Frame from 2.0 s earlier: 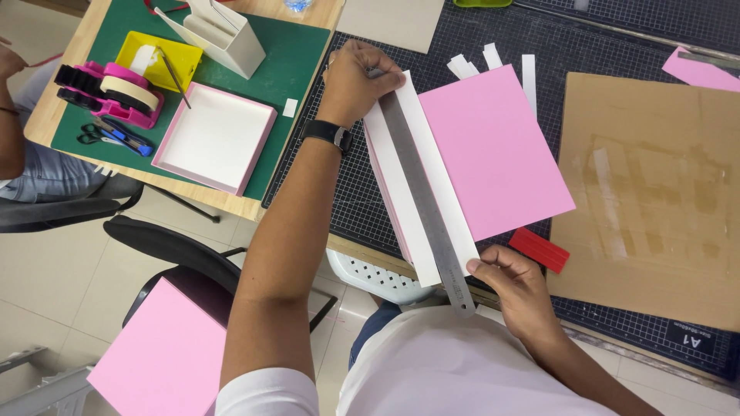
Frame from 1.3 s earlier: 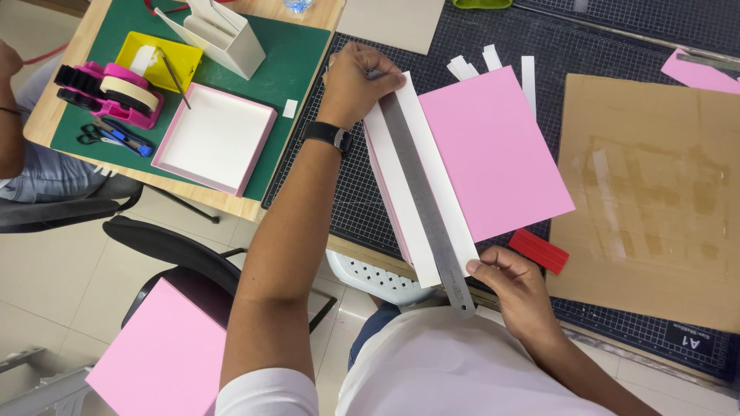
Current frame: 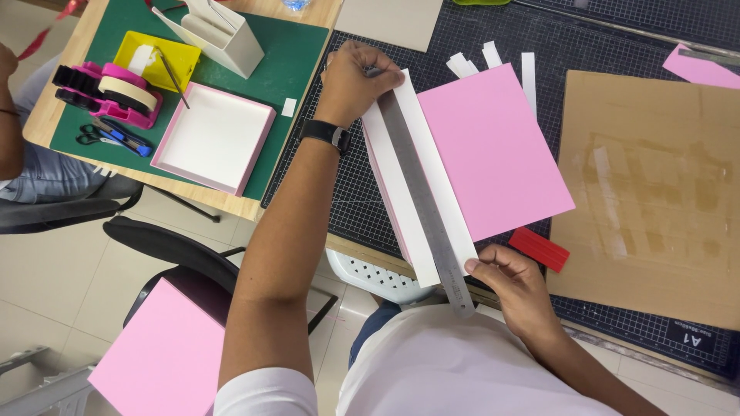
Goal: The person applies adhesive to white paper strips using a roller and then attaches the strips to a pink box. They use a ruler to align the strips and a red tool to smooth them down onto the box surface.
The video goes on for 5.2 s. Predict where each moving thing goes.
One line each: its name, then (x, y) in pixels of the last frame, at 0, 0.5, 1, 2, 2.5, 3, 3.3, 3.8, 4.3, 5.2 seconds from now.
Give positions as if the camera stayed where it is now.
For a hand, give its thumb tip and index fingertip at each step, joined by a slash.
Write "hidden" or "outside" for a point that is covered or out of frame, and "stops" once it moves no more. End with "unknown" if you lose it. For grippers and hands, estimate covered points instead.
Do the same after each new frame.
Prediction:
metal ruler: (422, 188) (422, 188) (422, 188) (422, 188) (422, 188) (422, 188) (422, 188) (422, 188) (422, 178) (561, 176)
left hand: (403, 75)/(398, 75) (399, 63)/(397, 51) (405, 160)/(441, 165) (427, 160)/(447, 163) (423, 169)/(439, 167) (435, 311)/(473, 272) (450, 288)/(480, 280) (455, 291)/(483, 286) (475, 299)/(504, 297) (413, 233)/(422, 218)
right hand: (469, 262)/(479, 281) (471, 261)/(480, 280) (471, 261)/(477, 274) (471, 260)/(476, 272) (473, 259)/(475, 270) (502, 219)/(498, 211) (456, 205)/(430, 181) (413, 146)/(399, 109) (501, 233)/(468, 236) (559, 218)/(573, 212)

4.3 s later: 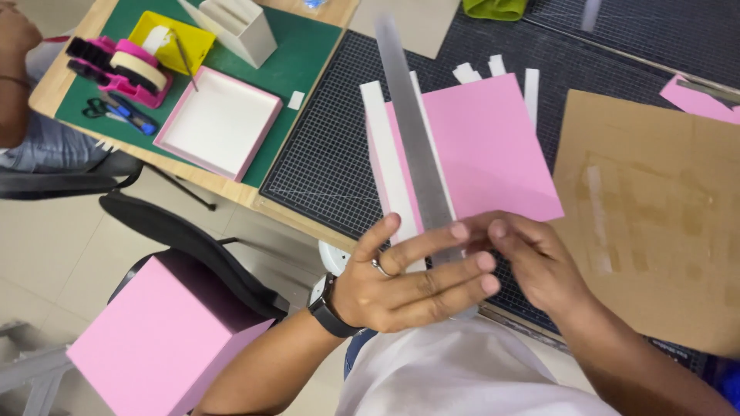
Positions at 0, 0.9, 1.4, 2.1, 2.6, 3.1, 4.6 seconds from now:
metal ruler: (423, 168) (564, 184) (540, 180) stops
red plastic squeegee: (530, 253) (530, 253) (594, 209) (422, 64) (414, 73) (454, 214) (442, 156)
left hand: (466, 280)/(493, 277) (410, 221)/(420, 207) (438, 248)/(436, 222) (426, 237)/(421, 229) (435, 225)/(427, 222) (421, 202)/(416, 200) (419, 201)/(413, 200)
right hand: (495, 225)/(463, 228) (552, 229)/(566, 225) (583, 211)/(610, 191) (436, 66)/(420, 38) (419, 83)/(409, 55) (462, 220)/(445, 201) (447, 163)/(434, 139)

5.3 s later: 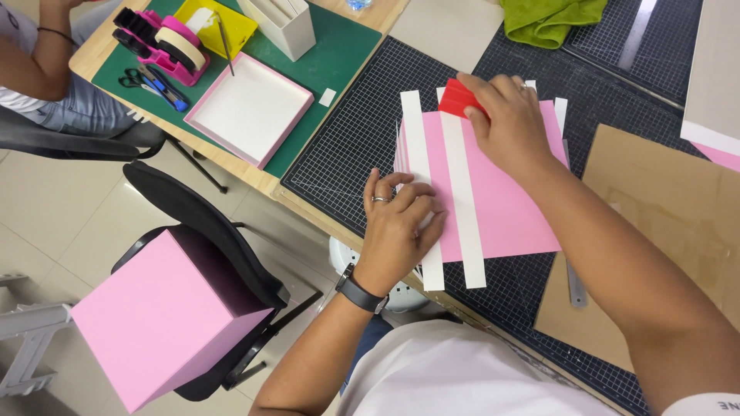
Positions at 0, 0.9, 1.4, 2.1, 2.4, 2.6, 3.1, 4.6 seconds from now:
red plastic squeegee: (466, 102) (471, 105) (466, 139) (481, 257) (489, 251) (490, 235) (467, 90) (460, 100)
left hand: (444, 212)/(436, 211) (442, 215)/(438, 213) (439, 212)/(437, 209) (437, 209)/(439, 207) (438, 212)/(441, 209) (438, 210)/(442, 207) (434, 211)/(438, 208) (428, 209)/(444, 208)
right hand: (472, 108)/(463, 77) (474, 117)/(469, 88) (467, 145)/(460, 118) (489, 259)/(471, 241) (497, 254)/(480, 236) (498, 241)/(483, 220) (473, 93)/(466, 68) (467, 103)/(454, 76)

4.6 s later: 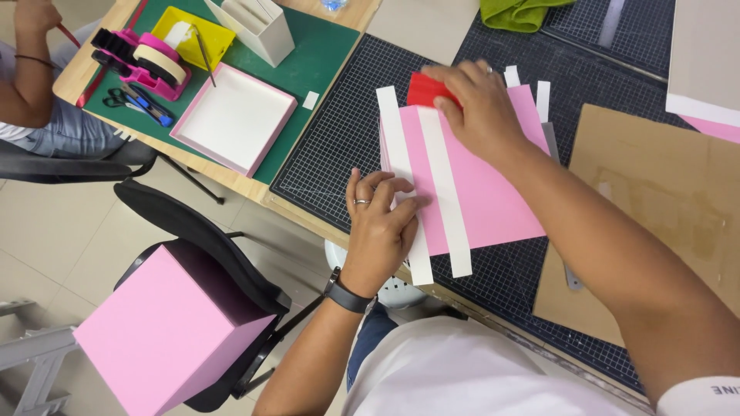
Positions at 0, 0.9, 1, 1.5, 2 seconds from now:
red plastic squeegee: (435, 92) (481, 176) (481, 172) (486, 229) (438, 94)
right hand: (442, 95)/(426, 69) (483, 183)/(470, 160) (483, 180)/(472, 155) (489, 235)/(469, 211) (437, 103)/(432, 75)

